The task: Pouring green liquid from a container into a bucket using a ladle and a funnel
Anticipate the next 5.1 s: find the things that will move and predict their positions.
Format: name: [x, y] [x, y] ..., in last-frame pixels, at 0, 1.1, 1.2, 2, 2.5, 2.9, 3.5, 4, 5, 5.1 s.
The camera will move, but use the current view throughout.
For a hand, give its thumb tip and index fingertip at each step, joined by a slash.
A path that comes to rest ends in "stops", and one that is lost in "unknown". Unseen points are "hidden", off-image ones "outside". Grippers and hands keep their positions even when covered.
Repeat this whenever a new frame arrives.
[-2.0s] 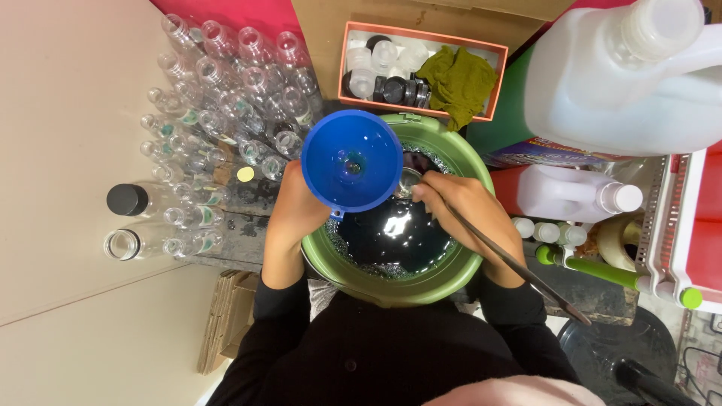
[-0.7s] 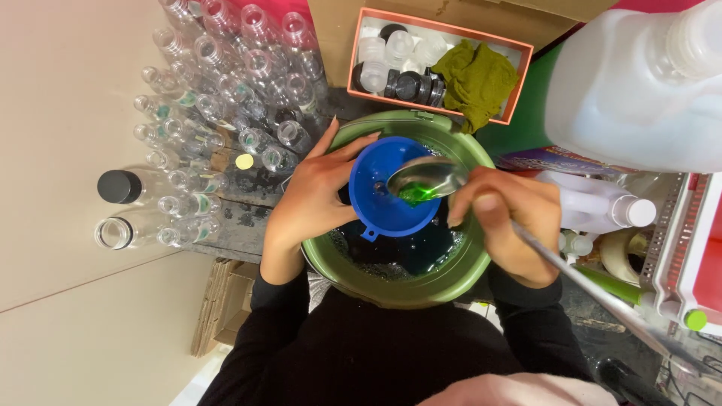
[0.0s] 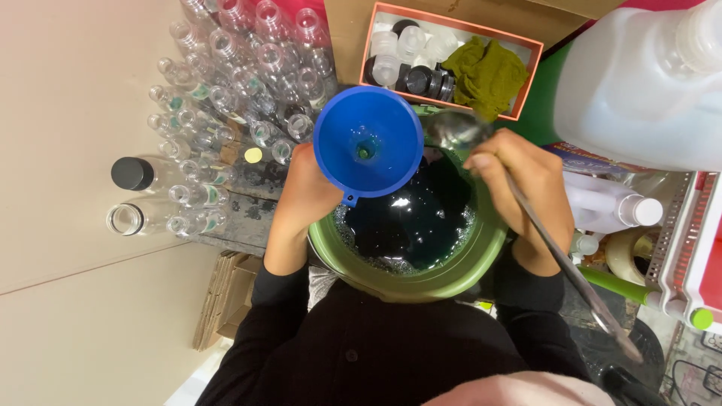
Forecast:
blue plastic funnel: [368, 142] [382, 156] [384, 158] stops
long steel ladle: [530, 214] [569, 201] [576, 201] [488, 255] [509, 233] [470, 232] [525, 212] [561, 232] [509, 225] [517, 218]
left hand: [364, 168]/[354, 167] [387, 179]/[380, 140] [388, 180]/[382, 139] [391, 183]/[387, 141] [390, 181]/[385, 137] [390, 182]/[385, 138] [389, 179]/[386, 140] [390, 181]/[388, 140] stops
right hand: [475, 153]/[471, 166] [501, 130]/[475, 163] [513, 126]/[484, 159] [419, 214]/[420, 204] [493, 154]/[492, 149] [431, 191]/[437, 172] [465, 153]/[463, 141] [507, 158]/[517, 140] [489, 157]/[504, 153] [503, 146]/[511, 138]

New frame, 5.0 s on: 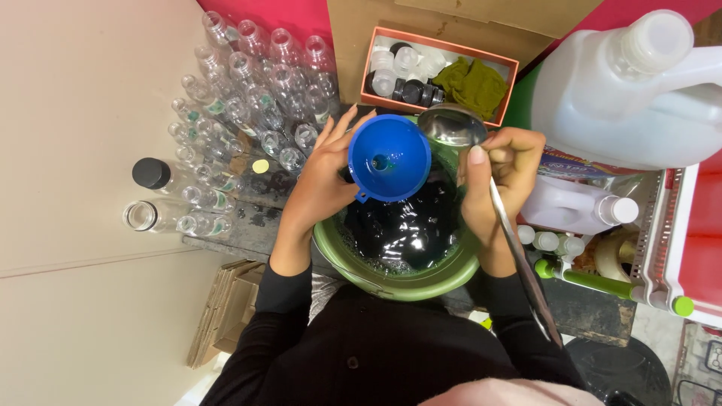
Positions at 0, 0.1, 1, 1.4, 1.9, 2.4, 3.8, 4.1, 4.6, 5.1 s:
blue plastic funnel: [389, 159] [389, 158] [381, 148] stops
long steel ladle: [500, 209] [507, 202] [484, 193] [452, 220] [450, 215] [491, 209] [426, 137] [424, 127] stops
left hand: [392, 178]/[389, 144] [391, 179]/[388, 143] [384, 173]/[377, 145] [385, 171]/[377, 144] [384, 170]/[378, 145] [385, 169]/[378, 144] [387, 170]/[380, 143] [385, 171]/[379, 148] [375, 171]/[380, 153] [376, 173]/[380, 160]
right hand: [479, 147]/[492, 143] [491, 137]/[498, 131] [412, 169]/[428, 196] [400, 202]/[418, 208] [399, 199]/[418, 211] [422, 194]/[418, 180] [438, 157]/[433, 143] [457, 141]/[451, 123] [463, 121]/[452, 106] [470, 113]/[465, 104]

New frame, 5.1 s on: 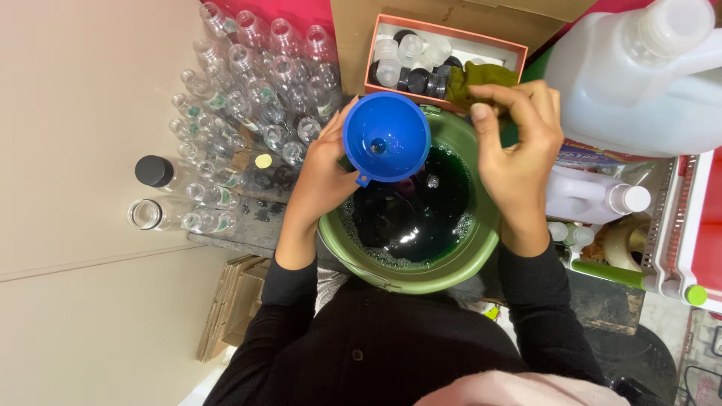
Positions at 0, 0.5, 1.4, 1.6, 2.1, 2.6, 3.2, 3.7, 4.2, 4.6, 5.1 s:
blue plastic funnel: [386, 136] [385, 138] [386, 140] [386, 139] [387, 140] [387, 138] [387, 140] [385, 142] [382, 132] [390, 152] [394, 136]
long steel ladle: [431, 116] [431, 116] [431, 116] [431, 116] [431, 116] [431, 116] [431, 116] [431, 116] [431, 116] [431, 116] [452, 149]
olive green cloth: [479, 86] [474, 87] [474, 143] [487, 145] [489, 168] [473, 145] [518, 84] [489, 88] stops
left hand: [381, 165]/[385, 152] [381, 165]/[385, 143] [390, 167]/[383, 135] [390, 167]/[383, 135] [390, 168]/[383, 135] [391, 167]/[383, 135] [377, 166]/[383, 149] [389, 169]/[383, 145] [387, 164]/[379, 148] [393, 177]/[386, 161] [395, 179]/[400, 154]
right hand: [479, 101]/[474, 92] [516, 113]/[498, 73] [497, 114]/[497, 132] [509, 116]/[502, 114] [526, 129]/[494, 169] [500, 137]/[507, 119] [507, 99]/[514, 58] [412, 160]/[405, 102] [412, 150]/[403, 139] [417, 163]/[419, 150] [432, 165]/[440, 167]

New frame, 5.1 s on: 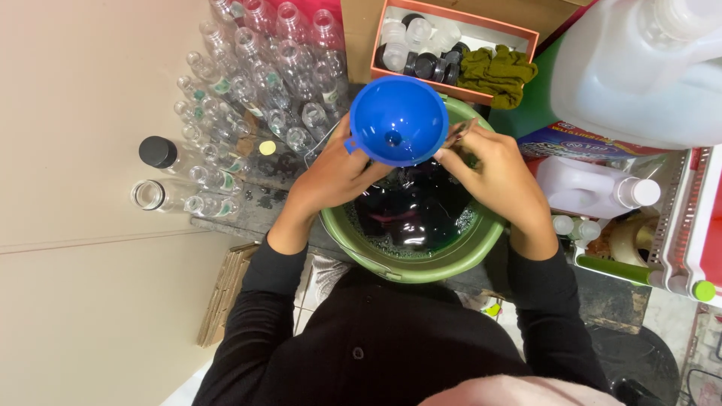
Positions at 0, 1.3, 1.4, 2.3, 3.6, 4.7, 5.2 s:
blue plastic funnel: [398, 122] [393, 158] [389, 159] [389, 144] [399, 153] stops
long steel ladle: [457, 135] [485, 179] [487, 179] [551, 160] [545, 156] [541, 164] [537, 170]
left hand: [398, 166]/[404, 141] [403, 183]/[398, 147] [402, 184]/[396, 146] [394, 167]/[381, 116] [395, 170]/[389, 119] [392, 170]/[387, 142] [392, 170]/[392, 139]
right hand: [437, 153]/[444, 155] [453, 164]/[456, 190] [461, 162]/[465, 202] [569, 124]/[550, 173] [629, 136]/[572, 181] [626, 174]/[556, 195] [637, 239]/[538, 216]

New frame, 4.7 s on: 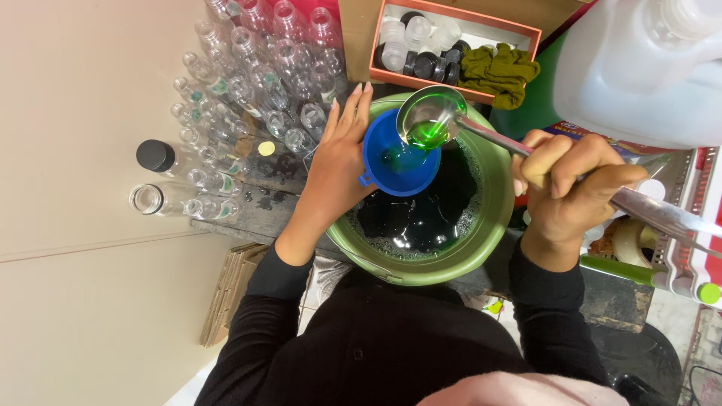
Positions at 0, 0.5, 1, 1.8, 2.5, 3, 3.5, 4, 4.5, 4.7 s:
long steel ladle: [547, 162] [543, 169] [567, 164] [527, 147] [563, 157] [573, 160] [554, 171] [546, 173] [547, 185] [542, 189]
left hand: [393, 168]/[388, 139] [393, 168]/[393, 136] [398, 168]/[383, 102] [395, 164]/[385, 105] [395, 167]/[388, 105] [398, 173]/[387, 109] [397, 170]/[393, 122] [393, 171]/[393, 131] [395, 172]/[391, 120] [399, 173]/[394, 118]
right hand: [635, 173]/[562, 193] [646, 239]/[542, 216] [574, 125]/[545, 178] [539, 121]/[476, 137] [570, 117]/[531, 160] [627, 118]/[565, 159] [587, 136]/[530, 165] [588, 161]/[526, 176] [600, 192]/[526, 199] [599, 219]/[521, 212]

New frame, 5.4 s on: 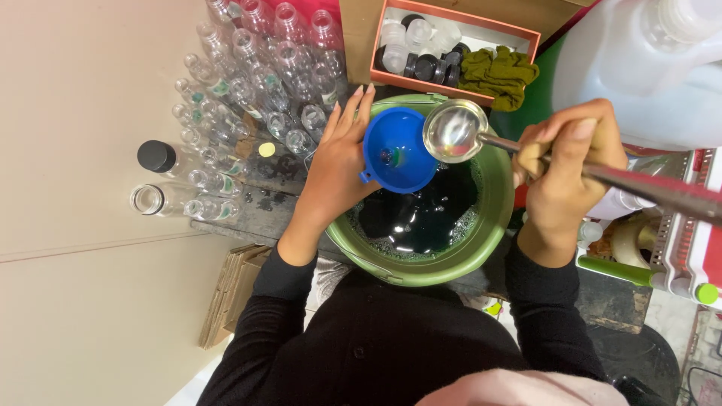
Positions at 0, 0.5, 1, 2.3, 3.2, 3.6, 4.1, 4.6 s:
long steel ladle: [558, 164] [541, 147] [552, 148] [550, 173] [519, 199] [499, 200] [516, 161] [572, 164]
left hand: [394, 175]/[390, 128] [396, 172]/[392, 122] [394, 174]/[391, 122] [395, 176]/[394, 133] [399, 175]/[395, 135] [398, 174]/[392, 122] [402, 169]/[386, 102] [397, 172]/[393, 126]
right hand: [581, 123]/[547, 137] [502, 115]/[483, 134] [516, 113]/[492, 132] [549, 134]/[521, 148] [521, 210]/[487, 197] [465, 178]/[438, 178] [496, 131]/[464, 158] [583, 123]/[551, 136]

